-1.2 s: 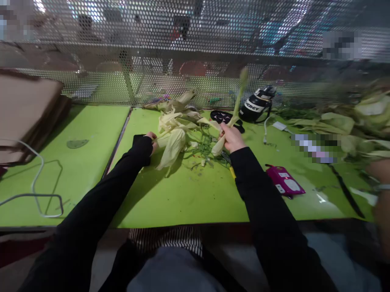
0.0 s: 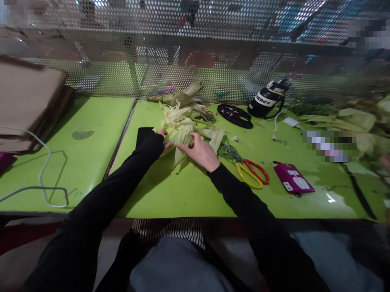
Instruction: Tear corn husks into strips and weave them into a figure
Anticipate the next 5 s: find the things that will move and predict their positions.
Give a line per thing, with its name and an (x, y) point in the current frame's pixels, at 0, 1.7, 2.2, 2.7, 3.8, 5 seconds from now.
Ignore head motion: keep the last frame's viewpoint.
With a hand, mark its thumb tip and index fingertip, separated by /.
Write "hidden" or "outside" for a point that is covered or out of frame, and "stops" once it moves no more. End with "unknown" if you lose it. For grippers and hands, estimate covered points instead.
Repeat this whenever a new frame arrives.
wide pale corn husk leaf: (182, 144) (206, 140) (201, 144) (206, 133) (206, 137) (187, 152)
bundle of layered corn husks: (175, 133) hidden (171, 129) hidden (171, 126) (169, 125)
right hand: (177, 143)/(191, 133) (208, 130)/(206, 127) (197, 137)/(198, 139) (201, 136)/(201, 141) (199, 140)/(203, 144) (191, 142)/(195, 140)

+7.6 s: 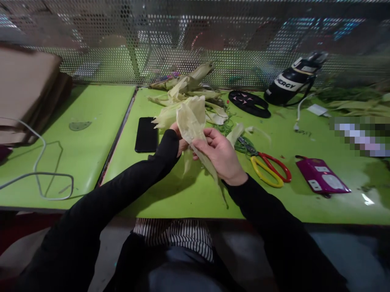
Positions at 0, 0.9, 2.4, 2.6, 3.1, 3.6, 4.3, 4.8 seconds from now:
wide pale corn husk leaf: (195, 132) (202, 137) (199, 138) (204, 133) (211, 130) (203, 113) (186, 130) (200, 115)
left hand: (206, 132)/(193, 130) (196, 134)/(194, 132) (200, 131)/(192, 135) (205, 134)/(196, 135) (208, 138)/(201, 133) (209, 137)/(191, 135) (195, 126)/(191, 126) (204, 144)/(191, 138)
right hand: (193, 138)/(196, 135) (203, 133)/(200, 141) (199, 135)/(205, 132) (202, 134)/(206, 128) (212, 136)/(208, 135) (197, 137)/(204, 130) (188, 150)/(189, 145) (200, 136)/(197, 132)

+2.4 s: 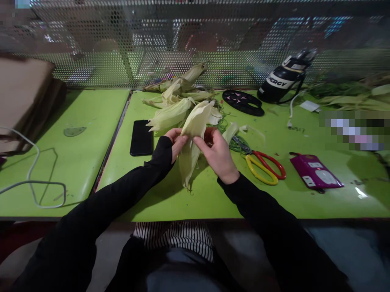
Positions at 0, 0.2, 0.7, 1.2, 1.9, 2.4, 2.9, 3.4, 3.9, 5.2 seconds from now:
wide pale corn husk leaf: (193, 140) (196, 134) (202, 131) (194, 115) (179, 132) (192, 116) (192, 122) (187, 121) (194, 115) (189, 126)
left hand: (193, 132)/(186, 136) (197, 135)/(189, 137) (200, 139)/(194, 134) (200, 138)/(184, 137) (187, 127)/(184, 128) (197, 145)/(185, 139) (188, 134)/(177, 126) (188, 131)/(180, 135) (190, 129)/(181, 132) (189, 137)/(181, 135)
right hand: (192, 136)/(198, 133) (194, 135)/(199, 129) (204, 137)/(200, 136) (190, 139)/(197, 131) (181, 151)/(183, 147) (192, 138)/(191, 133) (189, 143)/(197, 131) (192, 141)/(197, 134) (190, 147)/(189, 141) (193, 139)/(196, 141)

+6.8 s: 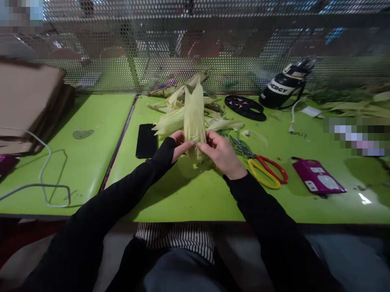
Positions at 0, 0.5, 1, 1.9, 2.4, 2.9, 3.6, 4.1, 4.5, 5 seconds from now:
wide pale corn husk leaf: (195, 122) (195, 126) (193, 139) (195, 130) (189, 127) (180, 130) (195, 136) (197, 139) (199, 135) (201, 139)
left hand: (198, 143)/(190, 142) (199, 145)/(192, 142) (196, 145)/(192, 146) (191, 148)/(184, 146) (179, 133)/(172, 135) (187, 137)/(178, 139) (201, 142)/(190, 143) (199, 147)/(192, 147) (204, 146)/(192, 148) (206, 153)/(195, 130)
right hand: (194, 143)/(194, 139) (192, 145)/(191, 142) (191, 146)/(188, 144) (191, 146)/(199, 152) unknown

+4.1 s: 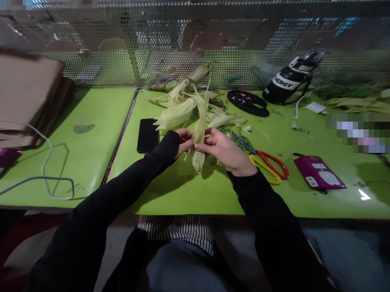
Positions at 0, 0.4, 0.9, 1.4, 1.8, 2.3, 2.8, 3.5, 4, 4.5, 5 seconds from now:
wide pale corn husk leaf: (199, 134) (201, 130) (203, 134) (204, 132) (206, 129) (208, 135) (204, 134) (201, 137) (203, 133) (204, 135) (206, 130)
left hand: (201, 142)/(194, 142) (207, 141)/(194, 143) (208, 148)/(198, 124) (203, 146)/(201, 137) (200, 145)/(198, 133) (203, 147)/(201, 140) (205, 149)/(198, 137) (207, 153)/(197, 139) (192, 142)/(198, 140) (194, 146)/(198, 148) (198, 145)/(202, 140)
right hand: (192, 145)/(197, 135) (200, 134)/(200, 135) (208, 126)/(208, 131) (211, 124)/(214, 121) (207, 128)/(214, 128) (202, 138)/(206, 135) (203, 139)/(207, 133) (202, 141)/(204, 134) (202, 144)/(203, 145) (204, 149)/(203, 154) (202, 141)/(203, 140)

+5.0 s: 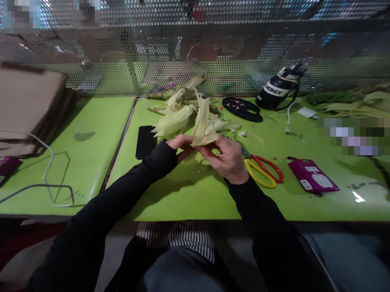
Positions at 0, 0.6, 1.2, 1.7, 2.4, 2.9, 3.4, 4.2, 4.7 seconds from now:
wide pale corn husk leaf: (200, 136) (196, 135) (200, 137) (195, 141) (200, 142) (198, 142) (192, 140) (170, 147) (168, 146)
narrow pale green corn husk: (225, 126) (225, 126) (225, 126) (225, 126) (225, 126) (225, 126) (225, 126) (218, 128) (200, 109)
bunch of thin green husk strips: (239, 147) (239, 147) (239, 147) (239, 147) (239, 147) (239, 147) (239, 147) (239, 147) (231, 101)
left hand: (193, 150)/(197, 145) (197, 150)/(187, 124) (202, 155)/(196, 146) (207, 147)/(204, 147) (200, 142)/(207, 148) (202, 141)/(200, 151) (203, 128)/(199, 140) (177, 133)/(178, 139) (173, 132)/(174, 139)
right hand: (197, 147)/(197, 146) (195, 142)/(196, 140) (198, 137)/(199, 138) (194, 138)/(195, 139) (206, 132)/(202, 132) (203, 135)/(205, 127) (230, 109)/(238, 92) (221, 131)/(224, 137) (258, 35)/(251, 41)

